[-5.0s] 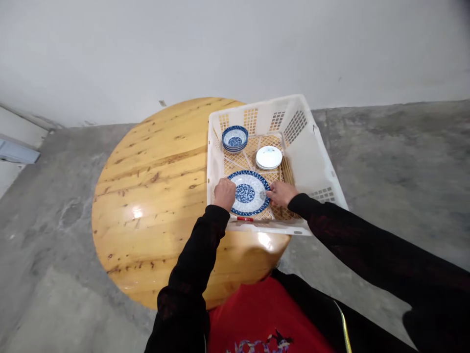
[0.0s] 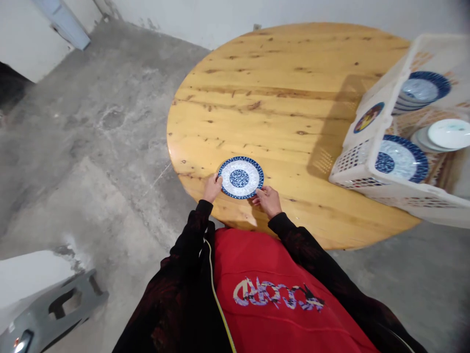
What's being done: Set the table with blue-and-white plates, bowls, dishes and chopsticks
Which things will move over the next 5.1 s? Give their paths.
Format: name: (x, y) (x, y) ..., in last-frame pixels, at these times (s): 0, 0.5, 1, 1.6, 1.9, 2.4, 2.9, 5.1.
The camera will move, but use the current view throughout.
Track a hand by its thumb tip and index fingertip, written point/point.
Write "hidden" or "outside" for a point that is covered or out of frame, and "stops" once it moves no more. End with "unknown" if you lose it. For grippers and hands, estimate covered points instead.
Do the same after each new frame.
blue-and-white bowl: (422, 88) (422, 88) (422, 88) (422, 88) (422, 88) (422, 88) (422, 88) (266, 160)
left hand: (220, 177)/(223, 180) (218, 179)/(220, 182) (234, 168)/(229, 163) (231, 164)/(229, 160) (273, 180)/(269, 177) (321, 188)/(315, 185) (409, 122)/(408, 121) (245, 161)/(247, 162)
right hand: (254, 190)/(256, 190) (250, 189)/(253, 188) (251, 184)/(253, 186) (371, 183)/(357, 183) outside (469, 132)/(462, 137) outside/(461, 119) (286, 163)/(281, 165)

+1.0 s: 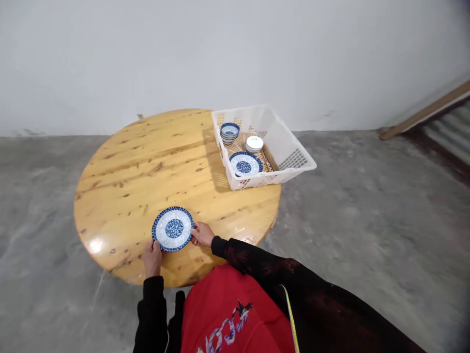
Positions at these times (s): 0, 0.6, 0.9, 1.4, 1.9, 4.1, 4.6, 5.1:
blue-and-white bowl: (230, 129) (230, 129) (230, 129) (230, 129) (230, 129) (182, 213) (176, 231) (176, 231)
left hand: (165, 231)/(160, 229) (158, 233)/(156, 229) (196, 224)/(195, 222) (226, 209)/(224, 208) (229, 158)/(230, 157) (166, 224)/(169, 223) (163, 241)/(163, 237) (162, 241)/(163, 236)
right hand: (190, 233)/(192, 234) (236, 196)/(235, 198) (274, 145)/(275, 147) (260, 146)/(260, 148) (254, 139)/(254, 142) (197, 206)/(195, 208) (186, 227)/(187, 226) (186, 228)/(187, 226)

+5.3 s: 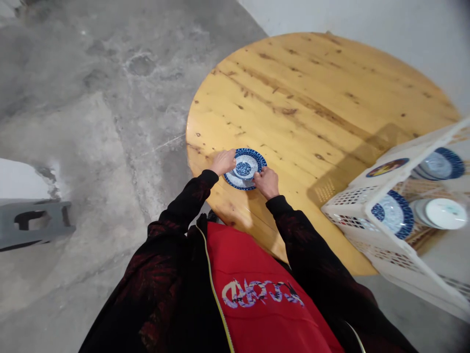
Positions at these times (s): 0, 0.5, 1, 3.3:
blue-and-white bowl: (247, 165) (247, 165) (250, 159) (309, 164)
small white dish: (446, 213) (446, 213) (446, 213) outside
left hand: (232, 159)/(234, 157) (233, 159)/(233, 157) (235, 152)/(229, 154) (453, 210)/(426, 205)
right hand: (254, 172)/(254, 174) (257, 172)/(256, 173) (258, 164)/(258, 166) outside

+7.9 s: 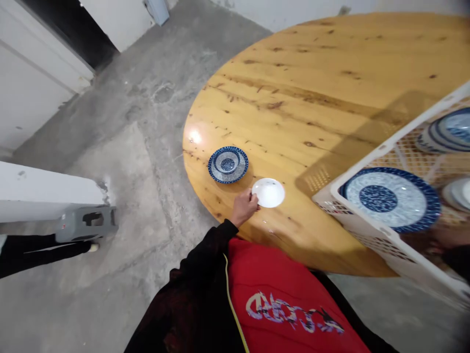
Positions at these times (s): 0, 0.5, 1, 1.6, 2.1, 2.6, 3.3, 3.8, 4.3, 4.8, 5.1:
small white dish: (268, 192) (259, 182) stops
pair of wooden chopsticks: hidden hidden (453, 201) (249, 196) (250, 193) (251, 193) (257, 192) stops
left hand: (255, 195)/(255, 200) (249, 185)/(252, 189) (250, 183)/(251, 186) (244, 206)/(243, 212) (246, 201)/(245, 208) (248, 205)/(246, 209) (254, 202)/(255, 204) (235, 196)/(231, 203) (213, 175)/(214, 179) (213, 174)/(214, 177) (214, 172)/(215, 175)

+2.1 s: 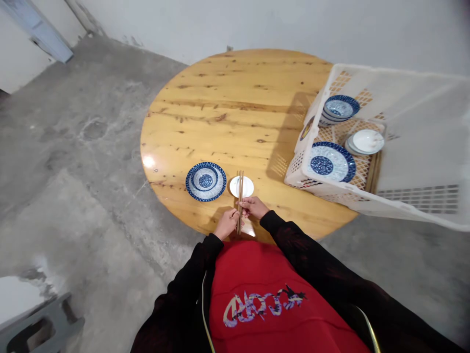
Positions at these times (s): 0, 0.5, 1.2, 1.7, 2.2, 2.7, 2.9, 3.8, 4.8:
pair of wooden chopsticks: (240, 202) (241, 201) (243, 198) (244, 198) (244, 198) (244, 197) (244, 197) (242, 195) (239, 192)
left hand: (241, 212)/(242, 218) (244, 214)/(244, 218) (247, 209)/(248, 210) (228, 211)/(228, 219) (197, 199)/(200, 202) (196, 198)/(199, 200) (196, 196)/(199, 198) (248, 213)/(244, 216) (244, 210)/(241, 214)
right hand: (234, 203)/(239, 207) (237, 203)/(242, 211) (242, 198)/(246, 204) (241, 200)/(246, 208) (241, 199)/(245, 207) (241, 198)/(246, 206) (241, 198)/(245, 206) (240, 196)/(244, 204) (249, 189)/(245, 198)

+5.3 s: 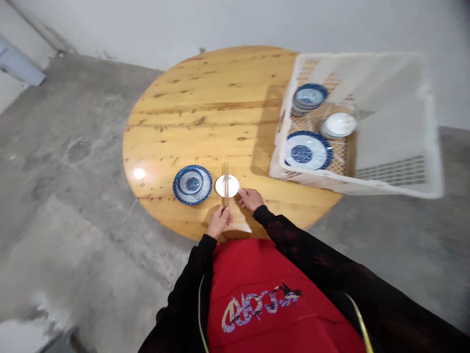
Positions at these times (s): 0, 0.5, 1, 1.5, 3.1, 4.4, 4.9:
blue-and-white plate: (305, 152) (305, 152) (294, 153) (292, 159) (258, 233) (141, 188) (150, 150)
left hand: (228, 208)/(228, 214) (240, 181)/(239, 178) (296, 134)/(289, 135) unknown
right hand: (238, 190)/(237, 200) (320, 155)/(315, 163) (349, 118)/(344, 126) (320, 148)/(330, 154) (276, 224)/(278, 227) (150, 190)/(153, 197) (147, 158)/(147, 162)

